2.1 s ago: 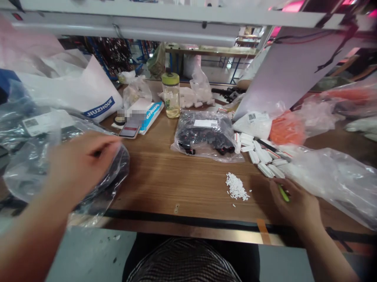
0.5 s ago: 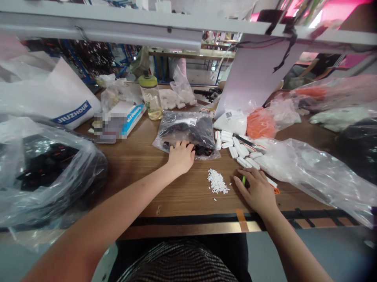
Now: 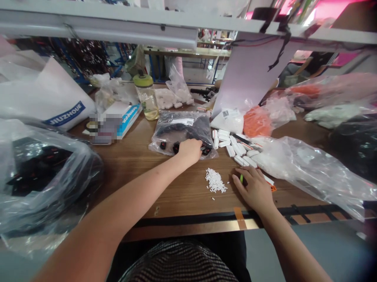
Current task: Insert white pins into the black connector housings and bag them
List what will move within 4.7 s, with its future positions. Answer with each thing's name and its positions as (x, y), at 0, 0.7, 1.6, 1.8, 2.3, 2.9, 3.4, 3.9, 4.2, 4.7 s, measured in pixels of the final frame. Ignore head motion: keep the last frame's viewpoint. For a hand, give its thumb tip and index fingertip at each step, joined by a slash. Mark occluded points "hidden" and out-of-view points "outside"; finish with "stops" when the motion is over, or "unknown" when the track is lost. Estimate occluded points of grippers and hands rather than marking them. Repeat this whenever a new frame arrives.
left hand: (201, 152)/(200, 149) (201, 151)/(202, 149) (182, 203)/(187, 199) (182, 202)/(188, 200) (182, 204)/(184, 202) stops
right hand: (234, 177)/(235, 171) (241, 175)/(239, 167) (230, 182)/(231, 188) (232, 179)/(233, 187) (231, 183)/(231, 186) (190, 200)/(188, 203) (189, 201)/(186, 205) (189, 207)/(181, 204) (219, 172)/(216, 176) (224, 174)/(222, 176)

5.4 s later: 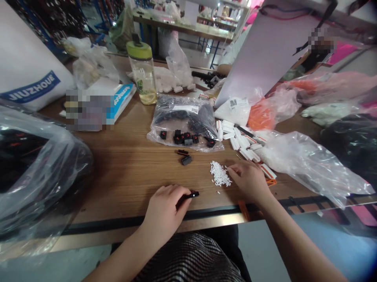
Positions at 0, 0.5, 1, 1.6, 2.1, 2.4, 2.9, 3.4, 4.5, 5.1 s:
black connector housing: (186, 160) (186, 160) (186, 160) (186, 160) (190, 168) (194, 165) (190, 177) (189, 179) (191, 180) (187, 180)
left hand: (187, 199)/(189, 197) (187, 199)/(190, 198) (185, 200)/(189, 198) (186, 200)/(188, 199) (179, 186)/(182, 186) (187, 174)/(188, 164) (185, 179)/(187, 178) (182, 181)/(185, 180) (187, 182)/(188, 180) (187, 183)/(187, 181)
right hand: (231, 168)/(234, 177) (197, 195)/(195, 198) (194, 197)/(193, 199) (199, 171)/(192, 167) (192, 171)/(185, 168) (191, 169)/(190, 170) (229, 170)/(227, 174) (228, 166)/(224, 170) (221, 167)/(220, 169) (194, 178)/(194, 183)

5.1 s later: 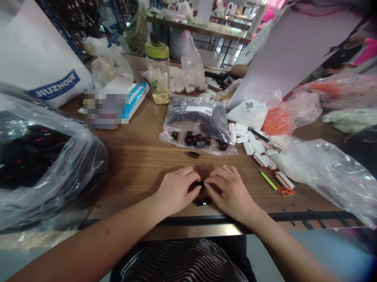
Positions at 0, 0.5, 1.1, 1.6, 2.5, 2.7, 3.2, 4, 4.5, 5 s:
black connector housing: (193, 154) (193, 154) (193, 154) (193, 154) (193, 154) (193, 154) (193, 154) (195, 156) (194, 159) (197, 172)
left hand: (198, 187)/(198, 185) (198, 186)/(198, 184) (198, 185)/(198, 185) (198, 186)/(198, 184) (197, 187)/(195, 186) (198, 186)/(197, 185) (197, 186)/(198, 185) (196, 182)/(196, 179) (194, 164)/(193, 155) (196, 173)/(202, 172)
right hand: (207, 183)/(206, 187) (208, 187)/(203, 186) (243, 175)/(238, 178) (244, 175)/(242, 178) (204, 186)/(205, 190) (209, 185)/(202, 185) (209, 186)/(203, 183) (197, 158)/(196, 157) (199, 163)/(198, 164) (247, 174)/(243, 176)

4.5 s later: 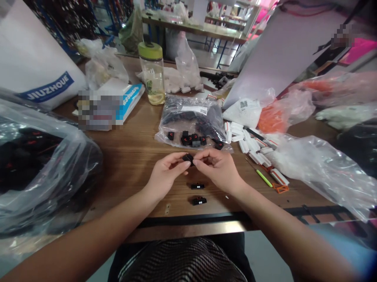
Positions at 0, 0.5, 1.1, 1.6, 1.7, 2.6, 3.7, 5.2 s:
black connector housing: (188, 158) (192, 171) (197, 174) (196, 174) (196, 175) (197, 175) (193, 175) (192, 175)
left hand: (188, 163)/(188, 155) (191, 173)/(198, 171) (197, 176)/(200, 173) (196, 176)/(199, 174) (196, 177)/(199, 174) (195, 178)/(197, 176) stops
right hand: (193, 162)/(193, 163) (242, 172)/(239, 174) (236, 171)/(232, 173) (237, 167)/(234, 172) (238, 167)/(233, 170) (211, 173)/(210, 177) (202, 173)/(202, 178) (200, 174)/(202, 182)

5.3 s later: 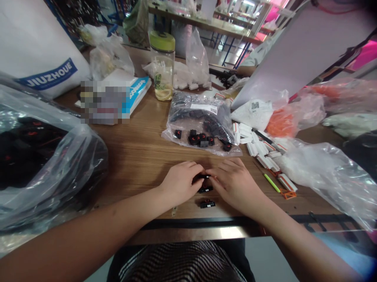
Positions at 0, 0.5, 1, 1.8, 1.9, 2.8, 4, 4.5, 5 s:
black connector housing: hidden (205, 143) (205, 143) (205, 143) (205, 143) (205, 143) (205, 142) (204, 146) (201, 167)
left hand: (201, 179)/(203, 178) (200, 179)/(203, 178) (201, 179)/(203, 177) (201, 179)/(203, 178) (201, 179)/(203, 178) (201, 179)/(202, 178) (199, 182)/(203, 180) (196, 164)/(198, 163) (197, 170)/(197, 169)
right hand: (211, 176)/(208, 179) (218, 177)/(213, 177) unknown

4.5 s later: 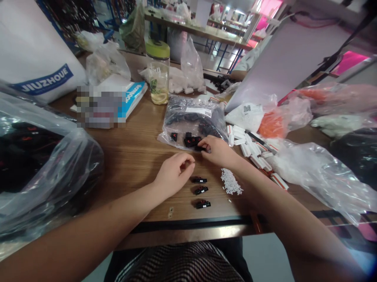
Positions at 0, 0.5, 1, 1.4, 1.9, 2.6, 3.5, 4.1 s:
black connector housing: (200, 148) (197, 168) (196, 170) (196, 171) (196, 171) (194, 171) (196, 171) (197, 171)
left hand: (191, 166)/(194, 165) (193, 171)/(193, 170) (194, 173)/(194, 171) stops
right hand: (205, 151)/(199, 146) (208, 170)/(204, 169) (246, 190)/(245, 196) (248, 186)/(244, 188) (247, 186)/(247, 191) (201, 169)/(201, 172) (215, 170)/(208, 169) (243, 176)/(244, 180)

